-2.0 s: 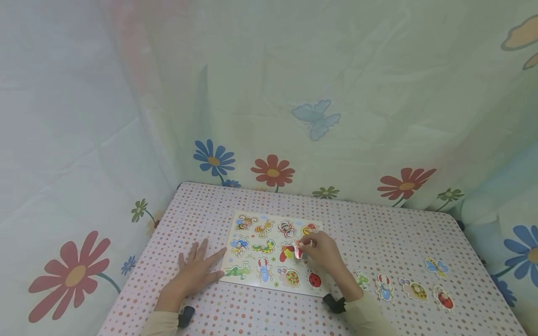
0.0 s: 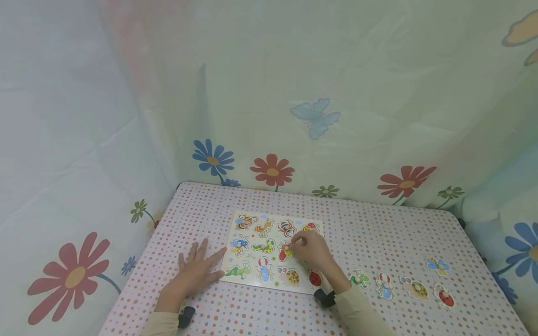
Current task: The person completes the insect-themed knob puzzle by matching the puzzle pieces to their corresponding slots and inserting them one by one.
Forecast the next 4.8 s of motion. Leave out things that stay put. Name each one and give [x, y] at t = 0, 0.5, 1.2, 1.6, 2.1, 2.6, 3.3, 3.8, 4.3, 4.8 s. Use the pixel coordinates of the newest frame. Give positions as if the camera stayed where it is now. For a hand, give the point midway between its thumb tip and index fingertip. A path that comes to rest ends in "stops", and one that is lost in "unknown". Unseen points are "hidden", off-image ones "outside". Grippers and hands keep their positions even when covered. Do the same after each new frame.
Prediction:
blue-winged dragonfly puzzle piece: [437, 266] [437, 266] [437, 266] [437, 266] [437, 266] [435, 265] [434, 264] [433, 264] [418, 258] [387, 252]
right hand: [302, 246] [323, 241] [379, 244] [422, 250] [465, 262] [458, 267] [455, 270] [455, 269] [439, 259] [403, 251]

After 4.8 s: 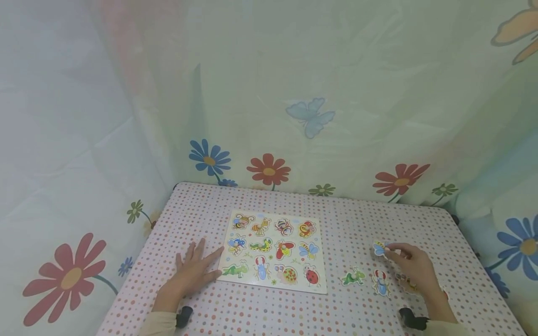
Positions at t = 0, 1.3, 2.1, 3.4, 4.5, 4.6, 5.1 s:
blue-winged dragonfly puzzle piece: [382, 249] [315, 247] [306, 249] stops
right hand: [398, 248] [331, 246] [323, 249] [324, 250] [363, 273] stops

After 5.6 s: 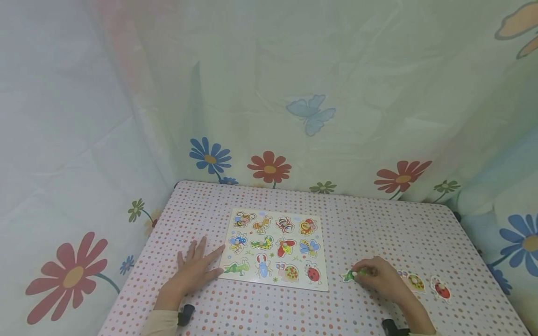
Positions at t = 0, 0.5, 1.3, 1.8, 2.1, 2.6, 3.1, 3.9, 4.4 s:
green grasshopper puzzle piece: [351, 274] [348, 274] [329, 263] [296, 260] [275, 259] [243, 263] [233, 267] stops
right hand: [364, 274] [364, 273] [345, 262] [311, 260] [291, 259] [260, 261] [249, 266] stops

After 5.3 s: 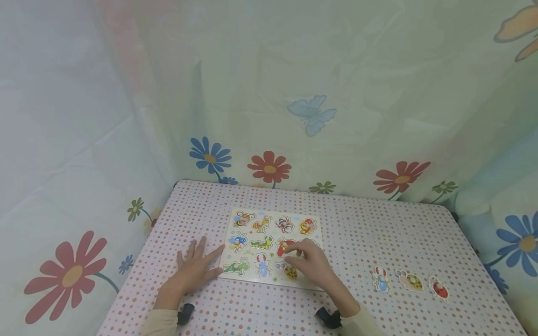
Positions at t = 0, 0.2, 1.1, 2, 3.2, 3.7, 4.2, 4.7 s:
blue stag beetle puzzle piece: [381, 279] [381, 279] hidden [380, 280] [364, 271] [337, 264] [309, 260] [284, 262]
right hand: [297, 257] [314, 259] [383, 273] [396, 279] [379, 270] [351, 263] [323, 259] [296, 261]

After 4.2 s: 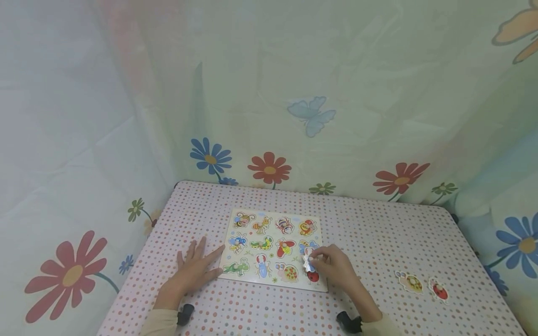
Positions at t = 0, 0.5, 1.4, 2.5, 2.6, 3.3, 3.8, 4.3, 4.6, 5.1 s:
blue stag beetle puzzle piece: [308, 260] [284, 262] [262, 267] stops
right hand: [323, 260] [296, 262] [273, 266] [273, 266] [273, 266] [309, 255] [365, 260] [414, 269] [422, 276] [427, 283]

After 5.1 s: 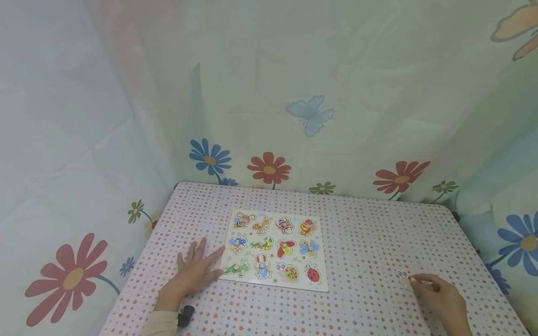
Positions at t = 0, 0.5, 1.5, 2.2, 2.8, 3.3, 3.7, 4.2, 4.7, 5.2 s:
yellow snail puzzle piece: [409, 279] [408, 279] [361, 269] [312, 268] [289, 270] [284, 271] stops
right hand: [429, 282] [428, 283] [376, 266] [329, 267] [306, 269] [299, 271] stops

